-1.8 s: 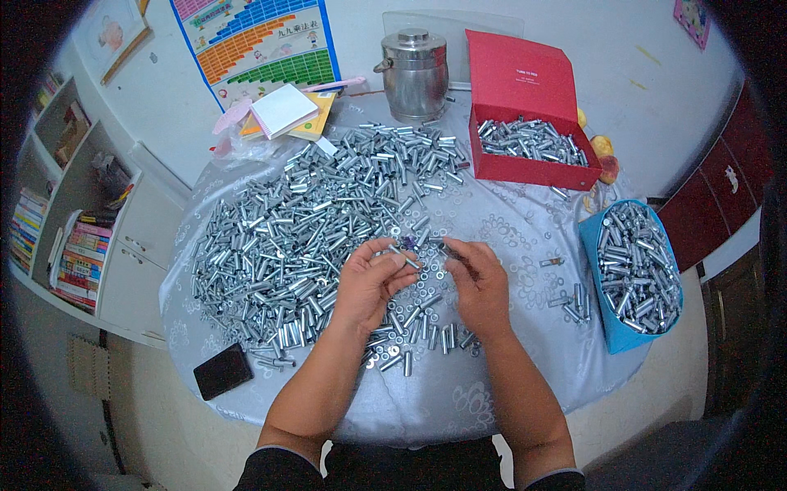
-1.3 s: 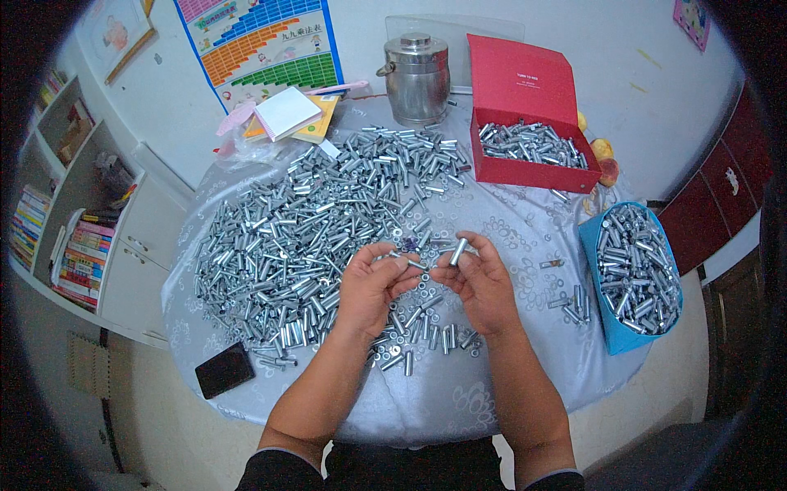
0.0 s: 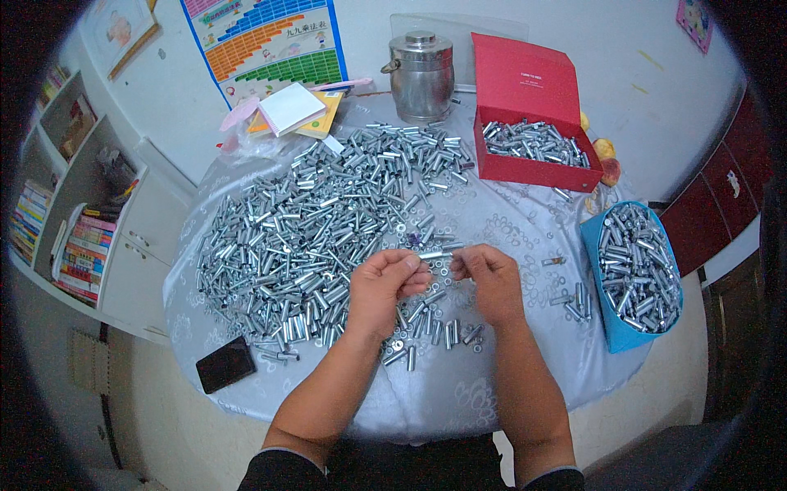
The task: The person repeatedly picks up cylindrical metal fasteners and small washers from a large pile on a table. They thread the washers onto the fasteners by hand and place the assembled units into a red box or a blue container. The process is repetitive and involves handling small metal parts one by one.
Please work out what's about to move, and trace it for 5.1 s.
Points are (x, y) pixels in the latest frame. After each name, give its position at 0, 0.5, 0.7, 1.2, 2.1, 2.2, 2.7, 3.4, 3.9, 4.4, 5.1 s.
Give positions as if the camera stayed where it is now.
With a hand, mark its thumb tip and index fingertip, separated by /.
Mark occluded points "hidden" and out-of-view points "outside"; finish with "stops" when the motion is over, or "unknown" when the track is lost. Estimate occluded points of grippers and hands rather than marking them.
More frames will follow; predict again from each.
small flat washer: hidden hidden hidden (458, 262) (453, 263) (452, 262) (446, 264) (439, 266) stops

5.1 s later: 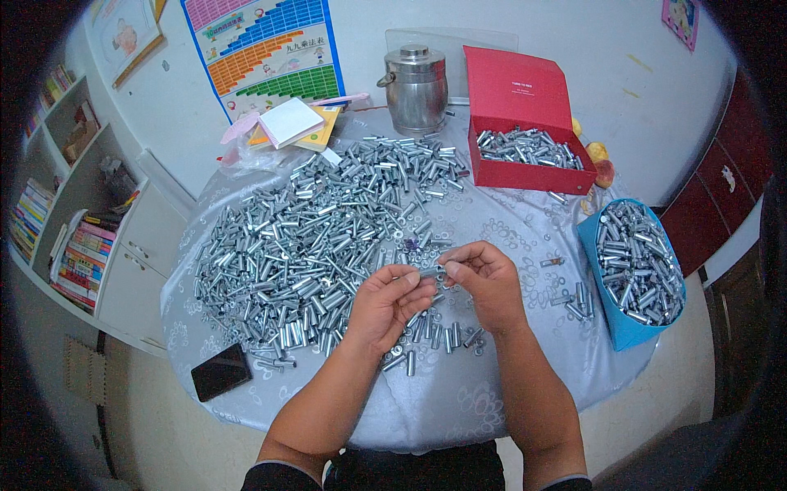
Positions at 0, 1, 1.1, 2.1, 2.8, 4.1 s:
threaded steel bolt: (430, 271) (442, 282) (442, 282) (417, 259) (423, 266) (428, 269)
steel anchor sleeve: (428, 271) (441, 282) (441, 282) (414, 260) (420, 267) (424, 269)
small flat washer: (438, 269) hidden hidden (423, 255) (429, 263) (434, 266)
loose steel sleeve: hidden hidden hidden (448, 283) hidden (439, 302)
left hand: (410, 275)/(415, 272) (419, 280)/(431, 280) (419, 280)/(430, 280) (397, 268)/(409, 263) (404, 272)/(414, 264) (407, 273)/(418, 266)
right hand: (452, 267)/(452, 258) (454, 263)/(452, 261) (454, 263)/(453, 260) (441, 286)/(444, 277) (440, 294)/(447, 287) (448, 270)/(444, 262)

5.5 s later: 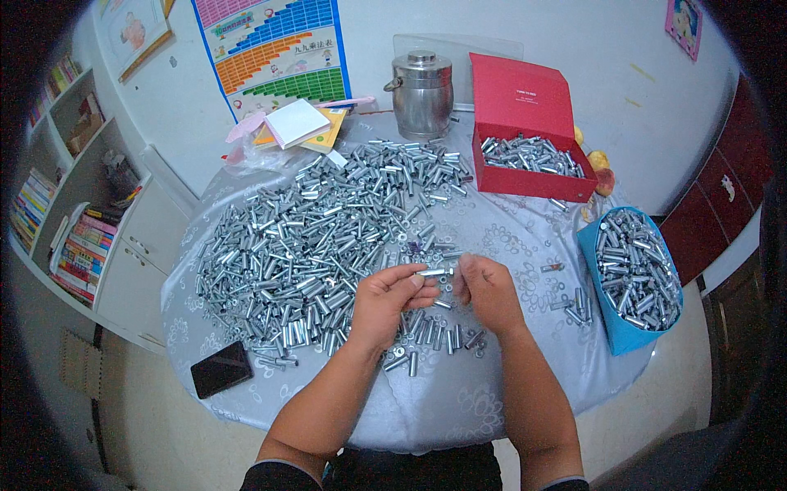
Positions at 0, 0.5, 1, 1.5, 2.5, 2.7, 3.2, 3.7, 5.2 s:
threaded steel bolt: (434, 273) (437, 274) (439, 276) (487, 303) (592, 324) (600, 325) (619, 288) (620, 247) hidden
steel anchor sleeve: (430, 273) (434, 274) (437, 276) (487, 303) (592, 324) (600, 325) (619, 288) (620, 247) hidden
right hand: (457, 266)/(455, 280) (456, 266)/(454, 280) (455, 266)/(456, 284) (500, 309)/(499, 302) (599, 330)/(597, 326) (607, 331)/(606, 326) (633, 292)/(640, 283) (633, 259)/(636, 251) (475, 257)/(483, 251)

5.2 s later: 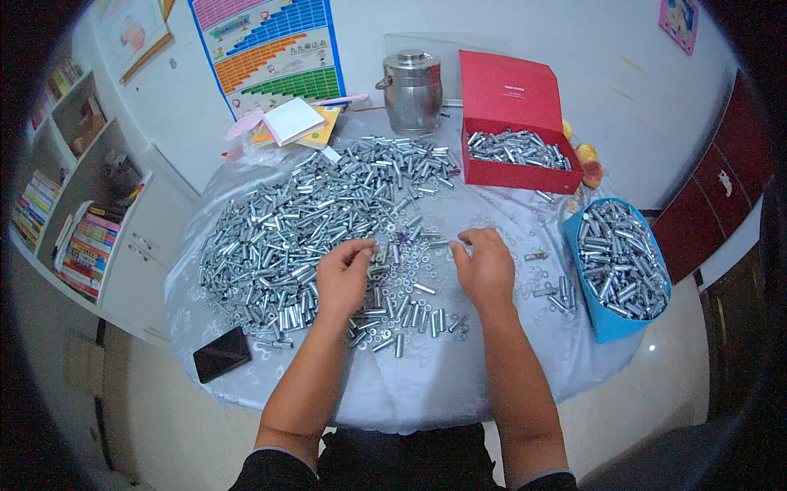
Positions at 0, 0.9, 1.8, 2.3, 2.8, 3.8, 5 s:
threaded steel bolt: hidden (347, 239) (391, 251) (422, 261) (396, 245) (398, 248) hidden
steel anchor sleeve: hidden hidden (426, 251) (419, 261) (393, 247) (394, 250) hidden
left hand: (368, 252)/(373, 244) (350, 249)/(348, 244) (373, 247)/(374, 239) (404, 263)/(409, 257) (383, 255)/(384, 249) (381, 255)/(383, 251) unknown
right hand: (458, 245)/(466, 240) (410, 260)/(415, 254) (428, 255)/(430, 240) (429, 268)/(428, 259) (464, 245)/(460, 242) (472, 258)/(474, 254) (464, 266)/(466, 260)

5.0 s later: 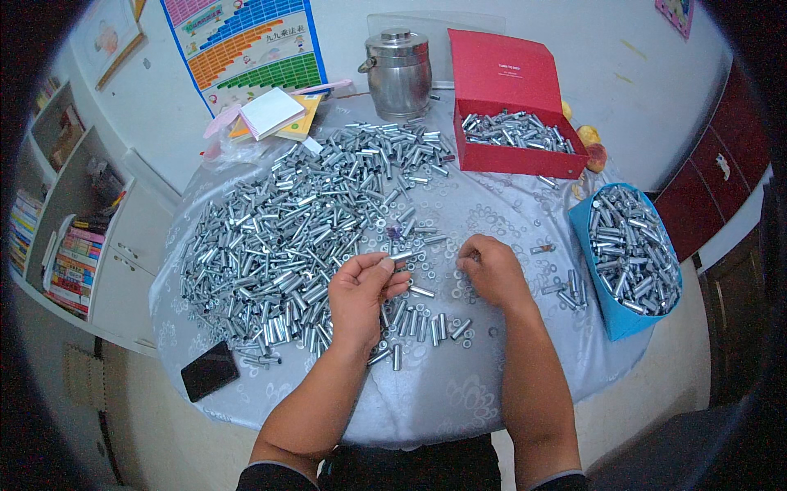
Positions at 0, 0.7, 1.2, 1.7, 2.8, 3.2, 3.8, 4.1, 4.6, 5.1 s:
small flat washer: hidden (438, 259) (421, 255) (422, 254) (427, 257) (417, 249) (428, 256) (431, 263) stops
right hand: (464, 262)/(465, 255) (444, 257)/(441, 253) (453, 249)/(453, 245) (450, 274)/(452, 267) (437, 261)/(436, 256) (434, 279)/(440, 269) (440, 262)/(437, 249) (441, 264)/(440, 264) stops

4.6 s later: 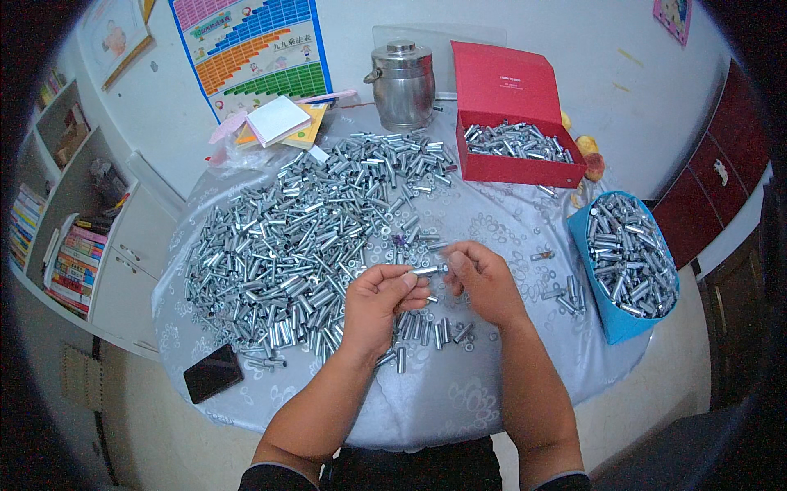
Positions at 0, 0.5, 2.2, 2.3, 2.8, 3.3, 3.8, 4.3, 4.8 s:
threaded steel bolt: (427, 270) (424, 271) (434, 276) (432, 277) (454, 269) (538, 279) (538, 253) (507, 179) (498, 157)
steel anchor sleeve: (424, 270) (422, 271) (432, 276) (430, 277) (453, 269) (538, 279) (538, 253) (507, 179) (498, 157)
small hex nut: (444, 268) (439, 270) (449, 276) (449, 275) (467, 271) hidden hidden hidden hidden
left hand: (409, 276)/(412, 270) (407, 276)/(410, 270) (419, 282)/(420, 274) (419, 284)/(419, 275) (445, 275)/(444, 264) (527, 278)/(528, 271) (530, 255)/(531, 248) (499, 176)/(499, 172) (487, 155)/(489, 155)
right hand: (447, 265)/(446, 270) (446, 266)/(446, 270) (453, 270)/(454, 271) (450, 271)/(450, 269) (474, 267)/(469, 274) (549, 279)/(544, 284) (553, 248)/(546, 252) (523, 179)/(515, 181) (512, 157)/(516, 168)

